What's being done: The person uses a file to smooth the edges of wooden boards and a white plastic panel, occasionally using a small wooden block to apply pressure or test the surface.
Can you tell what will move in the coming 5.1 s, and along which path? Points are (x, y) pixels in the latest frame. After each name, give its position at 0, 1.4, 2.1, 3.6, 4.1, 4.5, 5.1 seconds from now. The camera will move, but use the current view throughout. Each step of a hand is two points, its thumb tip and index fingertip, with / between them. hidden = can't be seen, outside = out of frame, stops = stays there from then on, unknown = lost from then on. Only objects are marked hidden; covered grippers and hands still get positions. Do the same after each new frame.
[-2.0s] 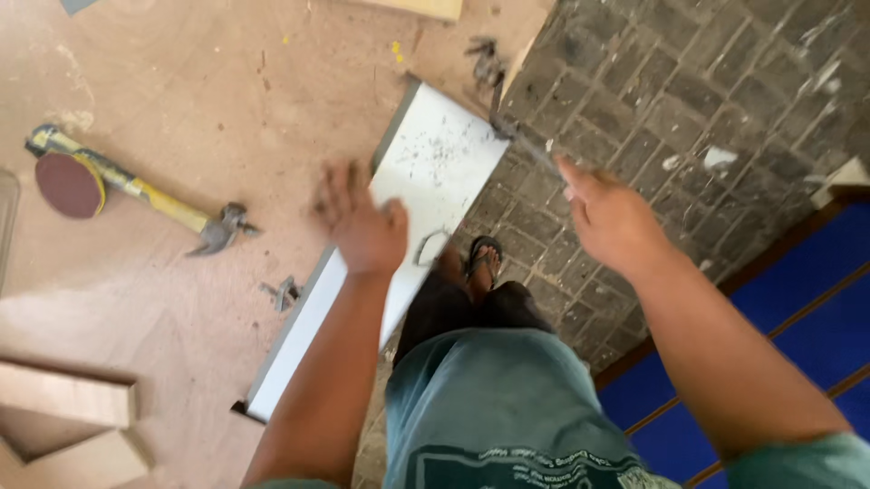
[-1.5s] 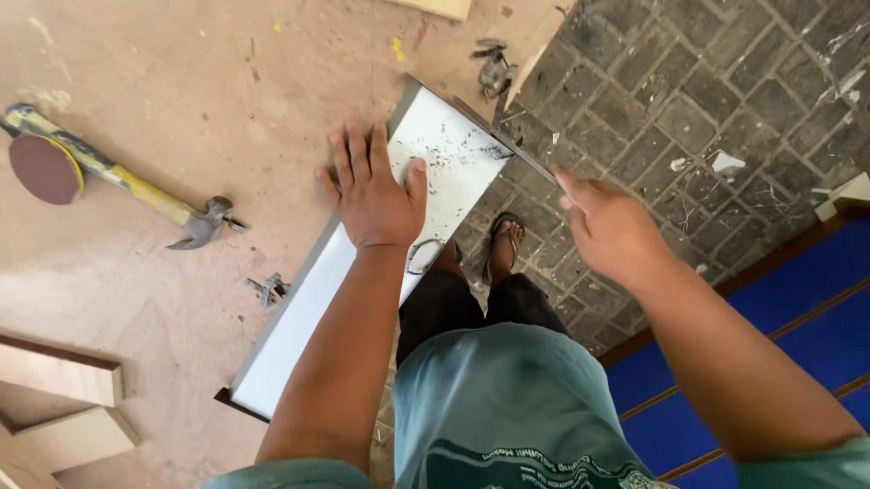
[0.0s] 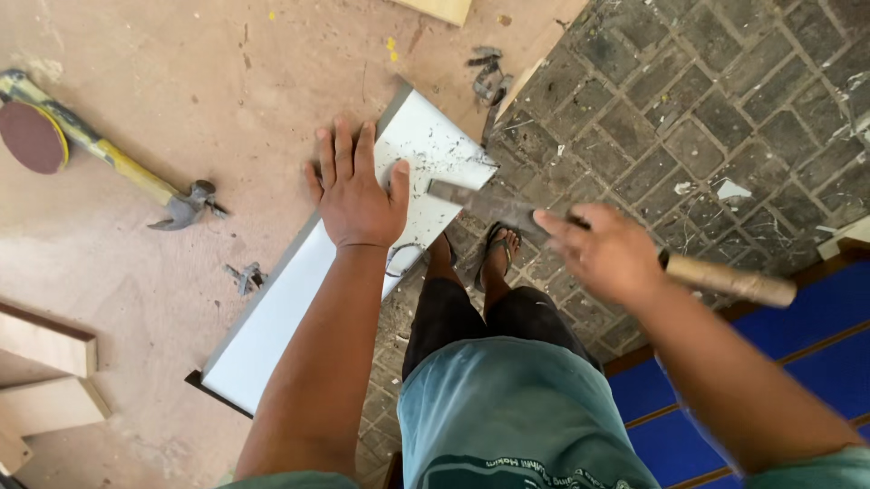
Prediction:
white panel with grey edging: (351, 244) (328, 298) (325, 292) (336, 294) (349, 279) (318, 298) (326, 299)
metal file with wooden handle: (571, 234) (541, 115) (519, 145) (557, 151) (508, 151) (583, 174) (595, 233)
left hand: (404, 165)/(367, 126) (368, 160)/(313, 151) (365, 156)/(310, 150) (345, 175)/(294, 172) (363, 310)/(367, 328) (325, 326)/(327, 328) (306, 240)/(265, 258)
right hand: (551, 242)/(535, 218) (587, 124)/(542, 101) (536, 141)/(496, 122) (562, 174)/(573, 158) (509, 181)/(514, 143) (602, 180)/(570, 161) (590, 251)/(565, 252)

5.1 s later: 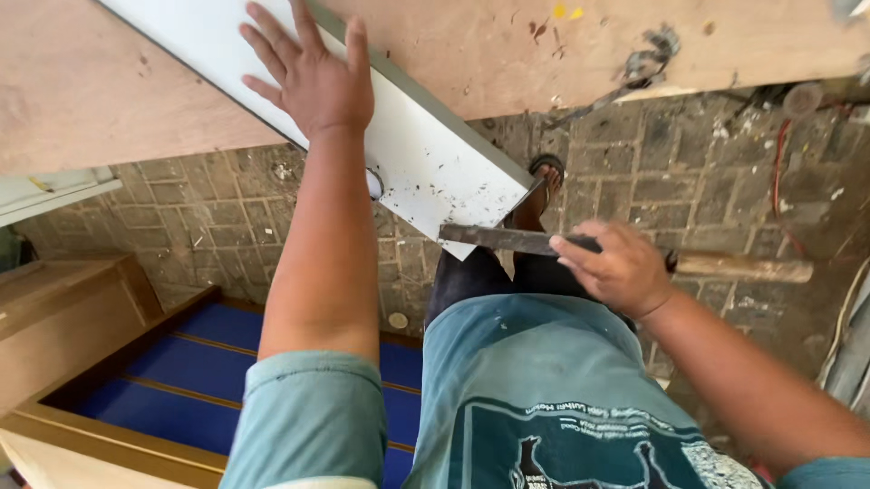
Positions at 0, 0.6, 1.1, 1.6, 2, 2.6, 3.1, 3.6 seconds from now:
metal file with wooden handle: (585, 249) (570, 212) (587, 214) (578, 219) (586, 225) (578, 220) (577, 230) (565, 212)
left hand: (355, 19)/outside (356, 31)/outside (355, 37)/outside stops
right hand: (563, 258)/(554, 243) (548, 226)/(523, 206) (565, 232)/(546, 210) (570, 233)/(565, 205) (575, 236)/(568, 209) (570, 232)/(564, 203) (570, 243)/(567, 212) (559, 224)/(552, 193)

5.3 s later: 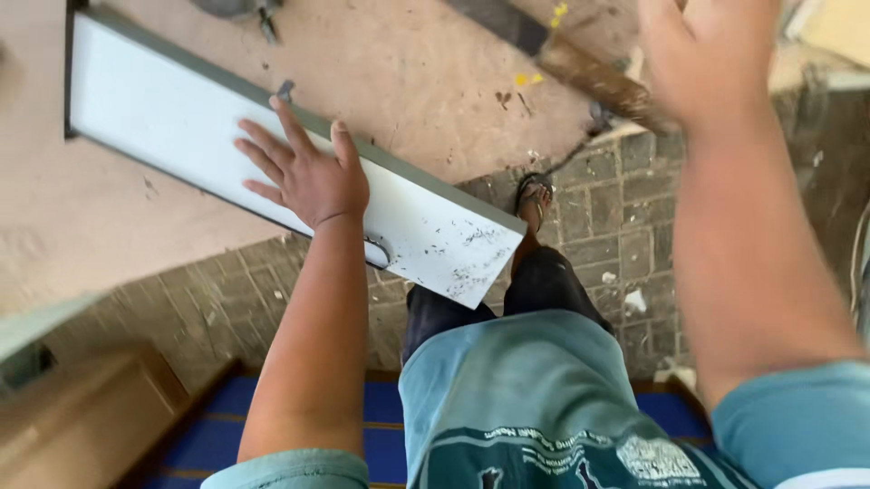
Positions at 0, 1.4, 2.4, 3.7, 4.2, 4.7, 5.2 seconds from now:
white panel with grey edging: (292, 163) (304, 176) (307, 179) (301, 182) (292, 178) (311, 174) (343, 163)
metal file with wooden handle: (544, 48) (544, 48) (544, 48) (544, 48) (544, 48) outside (605, 90)
small yellowish wooden block: hidden (547, 259) (536, 285) (556, 260) (508, 209) outside outside
left hand: (338, 127)/(273, 103) (408, 195)/(374, 126) (409, 191)/(372, 125) (409, 194)/(369, 123) (369, 221)/(346, 137) (336, 239)/(366, 186) (385, 238)/(396, 136)

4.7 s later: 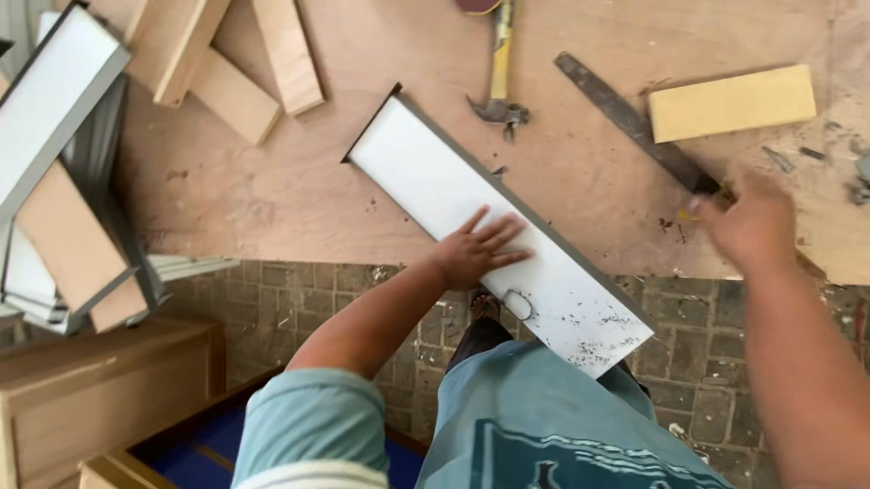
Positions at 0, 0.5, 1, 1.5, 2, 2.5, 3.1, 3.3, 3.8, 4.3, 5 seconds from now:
white panel with grey edging: (492, 231) (522, 230) (568, 226) (574, 240) (563, 245) (581, 242) (554, 254) (547, 257) (549, 240) (512, 251) (472, 254)
metal file with wooden handle: (673, 159) (750, 241) (798, 335) (636, 369) (601, 293) (558, 297) (495, 317) (486, 278) (487, 284) (453, 281) (417, 281)
left hand: (487, 283)/(531, 252) (530, 295)/(569, 225) (592, 277)/(598, 198) (531, 246)/(541, 198) (531, 243)/(539, 194) (529, 251)/(537, 188) (523, 264)/(533, 189) (520, 259)/(530, 192) (506, 237)/(515, 182) (450, 257)/(464, 192) (434, 244)/(450, 180)
right hand: (700, 199)/(720, 167) (769, 304)/(790, 290) (750, 386)/(751, 381) (610, 394)/(648, 383) (587, 324)/(616, 306) (538, 330)/(567, 312) (474, 350)/(503, 330) (468, 308)/(495, 290) (465, 317)/(496, 300) (431, 315)/(461, 298) (387, 323)/(417, 307)

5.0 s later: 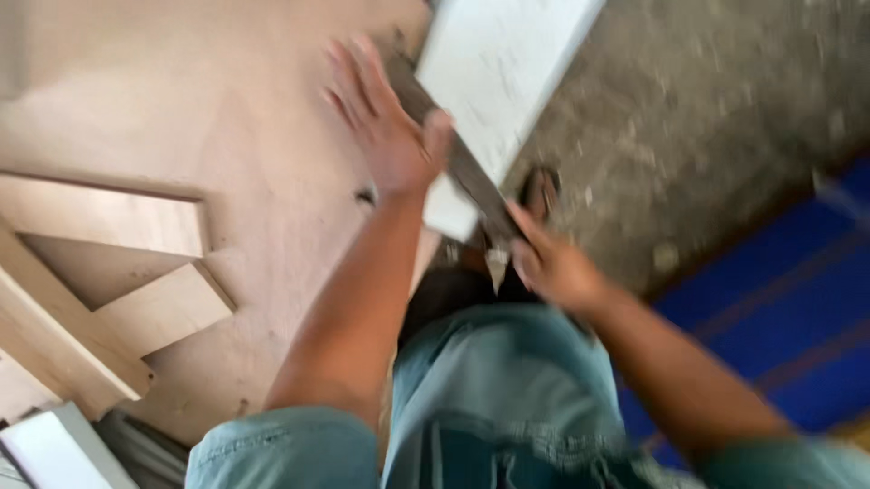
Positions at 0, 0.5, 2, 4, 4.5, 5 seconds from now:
white panel with grey edging: (496, 68) (506, 54) (487, 95) hidden hidden (536, 90)
metal file with wooden handle: (487, 197) (490, 229) (570, 224) (508, 173) (542, 237) (530, 230)
left hand: (454, 125)/(364, 52) (423, 122)/(342, 56) (429, 117)/(370, 51) unknown
right hand: (526, 258)/(521, 211) (524, 275)/(516, 229) (586, 277)/(590, 220) (483, 227)/(521, 190) (527, 292)/(546, 258) (528, 281)/(533, 251)

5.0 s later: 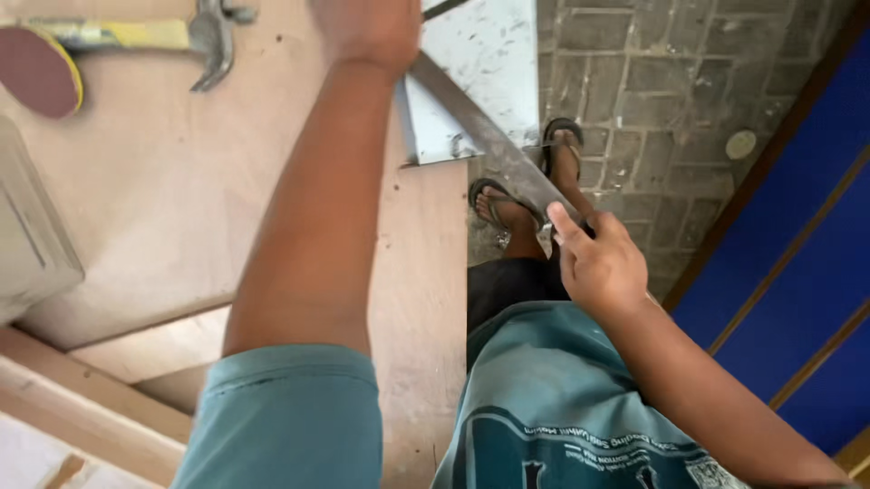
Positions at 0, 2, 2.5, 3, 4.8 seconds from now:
white panel with grey edging: (469, 54) (444, 34) hidden hidden (464, 56)
metal file with wooden handle: (537, 190) (555, 161) (549, 154) (592, 118) (541, 147)
left hand: (425, 5)/outside outside unknown
right hand: (559, 241)/(548, 209) (610, 207)/(589, 157) (591, 211)/(578, 161) (554, 149)/(595, 74) (541, 188)/(554, 114)

